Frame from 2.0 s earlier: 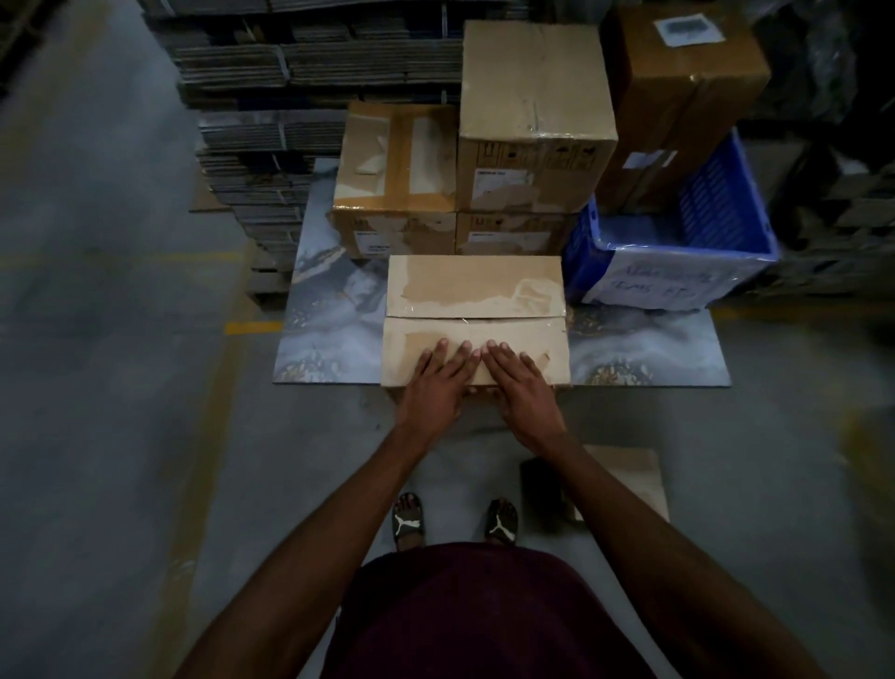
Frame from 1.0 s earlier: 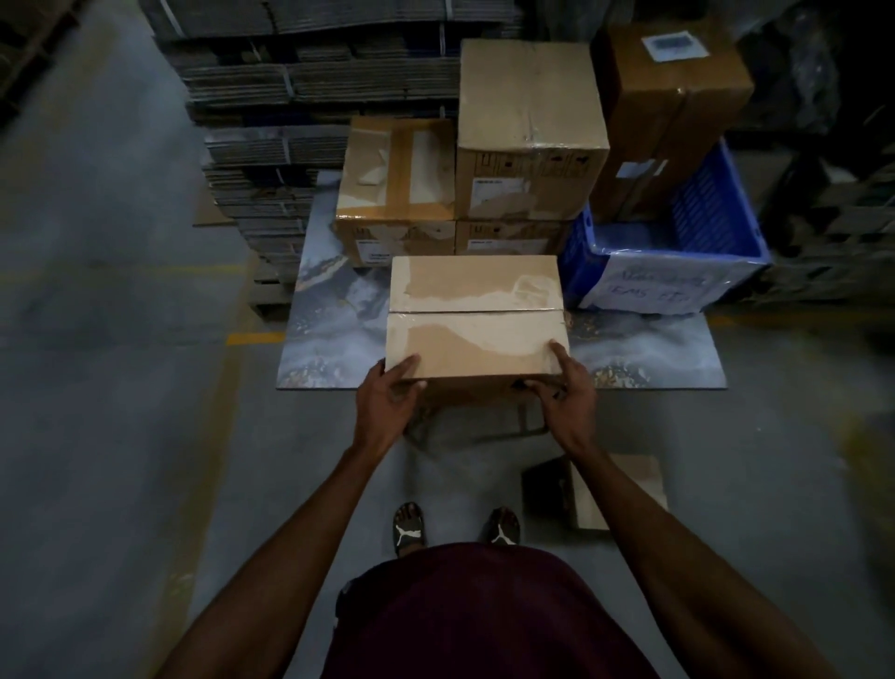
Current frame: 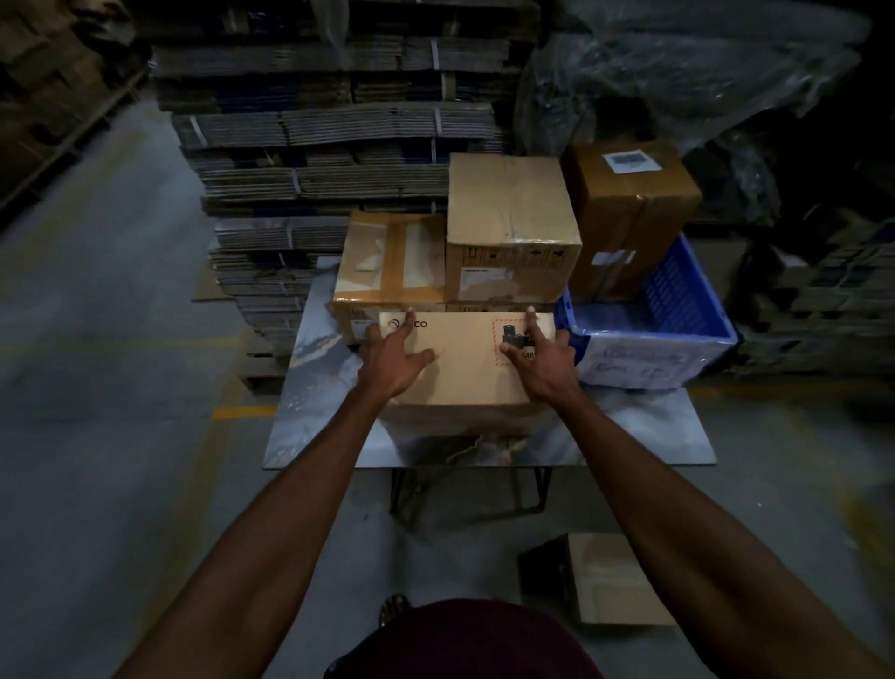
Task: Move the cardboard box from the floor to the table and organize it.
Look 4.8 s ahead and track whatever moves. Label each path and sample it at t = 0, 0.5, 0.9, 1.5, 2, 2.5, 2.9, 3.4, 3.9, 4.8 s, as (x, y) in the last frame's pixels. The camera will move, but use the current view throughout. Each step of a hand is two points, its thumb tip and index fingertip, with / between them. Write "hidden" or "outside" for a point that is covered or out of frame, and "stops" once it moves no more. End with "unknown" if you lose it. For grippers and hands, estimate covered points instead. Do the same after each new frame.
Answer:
tan PICO cardboard box: (467, 370) (466, 377) (464, 380) stops
left hand: (436, 350)/(409, 309) (465, 344)/(458, 320) (446, 348)/(439, 323) (434, 354)/(428, 326) (447, 373)/(437, 341) (465, 383)/(454, 351) (470, 391)/(463, 362) (470, 397)/(458, 388) (422, 402)/(418, 393) (410, 378)/(399, 351)
right hand: (503, 343)/(531, 308) (470, 348)/(467, 323) (496, 345)/(502, 321) (514, 353)/(522, 328) (504, 369)/(511, 344) (482, 380)/(488, 354) (476, 393)/(475, 365) (482, 399)/(476, 390) (519, 401)/(519, 385) (528, 372)/(534, 353)

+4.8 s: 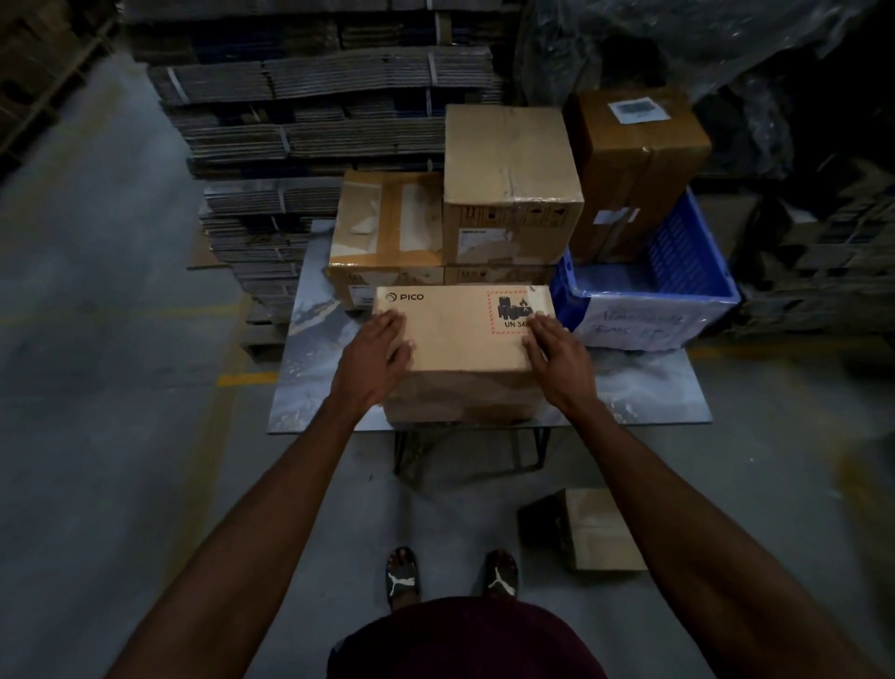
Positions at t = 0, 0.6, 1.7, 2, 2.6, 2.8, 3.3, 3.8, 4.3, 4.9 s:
tan PICO cardboard box: (463, 350) (464, 348) (465, 351) (465, 354) (468, 368) (466, 366) (468, 353) stops
left hand: (409, 343)/(397, 316) (409, 303)/(403, 294) (394, 321)/(368, 297) (392, 330)/(382, 318) (407, 356)/(371, 324) (404, 356)/(376, 324) (433, 335)/(424, 302) (457, 331)/(456, 300) (457, 332)/(445, 296) (438, 327)/(432, 293)
right hand: (527, 335)/(533, 316) (523, 302)/(532, 291) (536, 323)/(551, 311) (545, 334)/(541, 331) (532, 355)/(549, 340) (520, 352)/(546, 331) (500, 332)/(512, 300) (469, 328)/(470, 299) (477, 322)/(482, 293) (504, 320)/(508, 292)

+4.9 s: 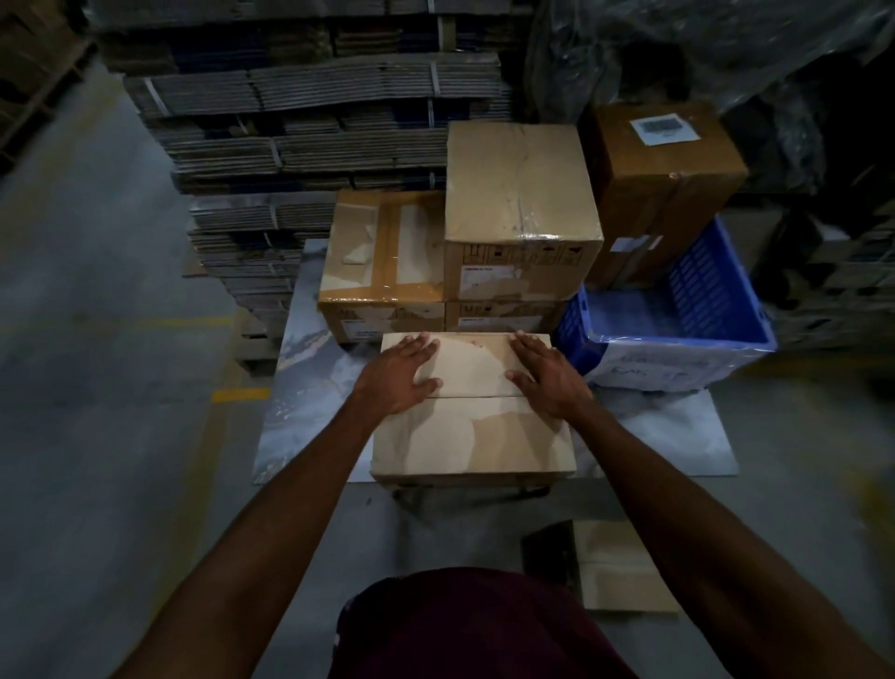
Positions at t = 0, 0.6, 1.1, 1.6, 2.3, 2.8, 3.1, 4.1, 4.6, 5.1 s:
tan PICO cardboard box: (470, 406) (467, 410) (470, 411) (472, 411) (471, 416) (472, 420) (470, 422) (466, 382) stops
left hand: (437, 376)/(431, 336) (416, 393)/(415, 363) (431, 429)/(417, 402) (468, 450)/(457, 410) (439, 480)/(461, 452) (402, 493)/(422, 465) (385, 493)/(382, 467) (414, 356)/(386, 314) (439, 348)/(442, 318) (443, 350)/(441, 317)
right hand: (511, 370)/(516, 336) (533, 394)/(530, 372) (522, 431)/(533, 401) (483, 445)/(495, 409) (486, 487)/(476, 458) (514, 491)/(503, 468) (544, 491)/(544, 458) (531, 342)/(560, 309) (486, 342)/(482, 325) (493, 344)/(495, 315)

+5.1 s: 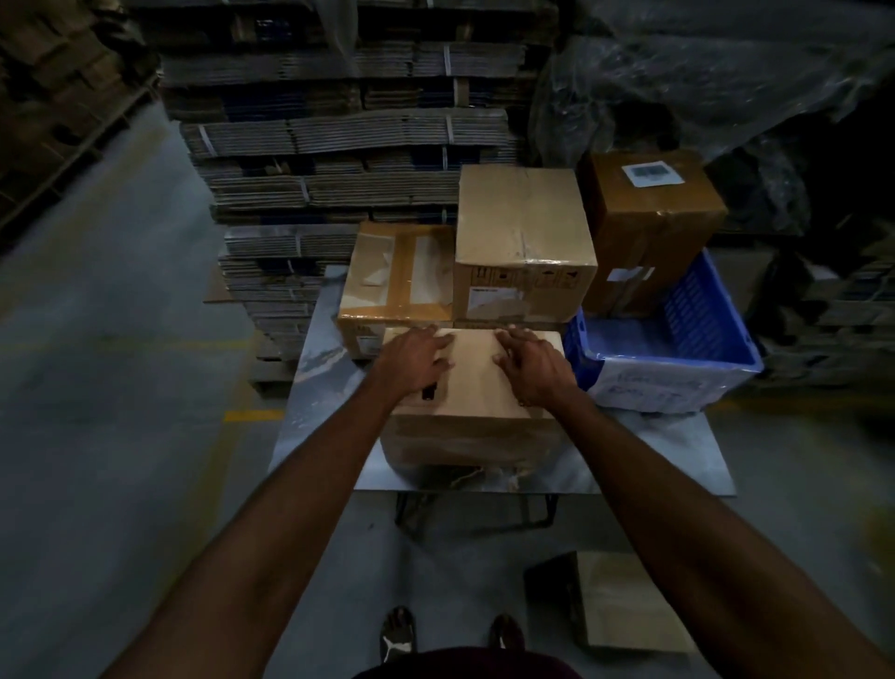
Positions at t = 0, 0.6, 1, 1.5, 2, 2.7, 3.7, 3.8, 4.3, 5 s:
left hand: (451, 359)/(450, 330) (436, 366)/(435, 334) (424, 376)/(425, 346) (439, 386)/(435, 350) (460, 391)/(456, 362) (471, 409)/(469, 376) (430, 418)/(432, 405) (432, 415)/(433, 402) (410, 417)/(406, 404) (389, 400)/(387, 393)
right hand: (497, 355)/(499, 330) (523, 363)/(528, 337) (533, 378)/(532, 354) (519, 382)/(528, 355) (489, 388)/(496, 361) (482, 410)/(481, 377) (504, 417)/(500, 404) (502, 414)/(498, 402) (529, 417)/(537, 395) (487, 369)/(505, 329)

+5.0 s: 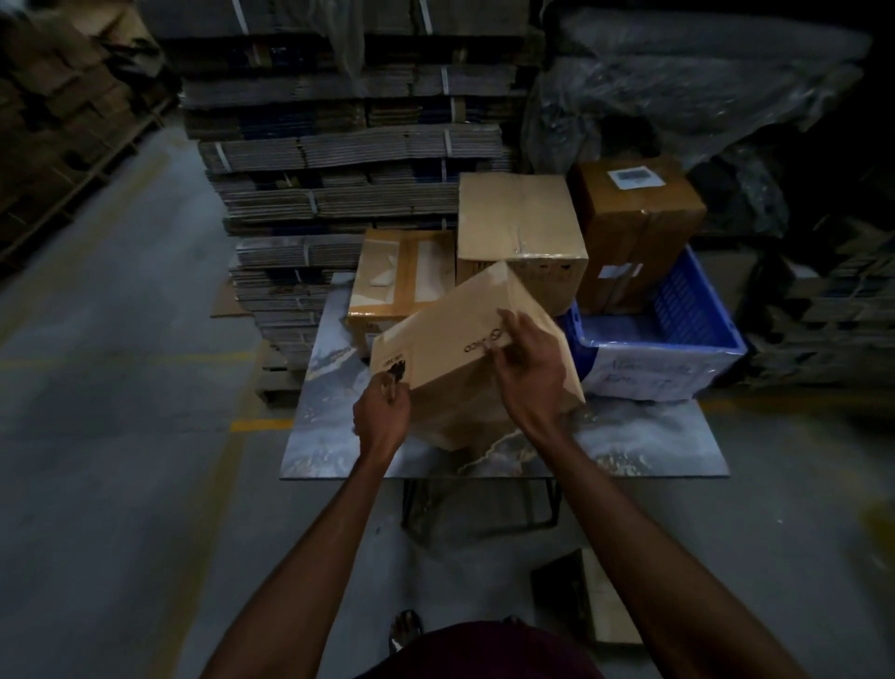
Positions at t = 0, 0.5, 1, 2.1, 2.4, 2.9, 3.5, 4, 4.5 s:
tan PICO cardboard box: (473, 358) (447, 358) (472, 364) stops
left hand: (400, 381)/(398, 377) (443, 326)/(412, 282) (422, 351)/(415, 318) (453, 331)/(441, 301) (451, 354)/(444, 315) (455, 356)/(450, 322) (464, 366)/(457, 334) (466, 354)/(465, 322) (474, 339)/(464, 302)
right hand: (491, 343)/(506, 308) (501, 333)/(511, 323) (506, 343)/(524, 324) (508, 322)/(514, 300) (513, 342)/(516, 314) (502, 349)/(501, 325) (481, 366)/(480, 339) (482, 347)/(483, 325) (479, 332)/(483, 303)

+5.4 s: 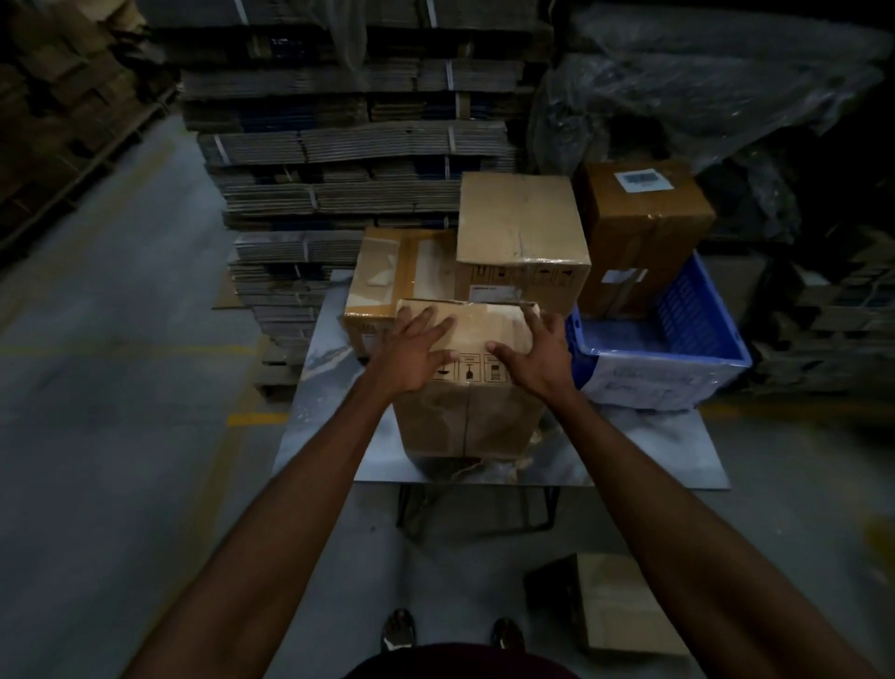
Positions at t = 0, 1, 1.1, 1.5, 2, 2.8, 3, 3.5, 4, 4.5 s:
tan PICO cardboard box: (468, 377) (434, 368) (447, 377) (469, 382) (416, 362) (464, 372) stops
left hand: (455, 351)/(450, 313) (378, 324)/(373, 306) (387, 348)/(379, 323) (429, 380)/(411, 344) (466, 319)/(449, 284) (435, 342)/(420, 307) (455, 338)/(455, 306) (446, 346)/(446, 313) (443, 363)/(441, 320) (442, 358)/(442, 323)
right hand: (490, 341)/(523, 304) (497, 375)/(520, 362) (510, 371)/(536, 354) (525, 373)/(544, 354) (501, 348)/(502, 337) (503, 340)/(519, 313) (471, 337)/(479, 309) (493, 339)/(502, 308) (496, 359)/(508, 319) (482, 361)/(492, 320)

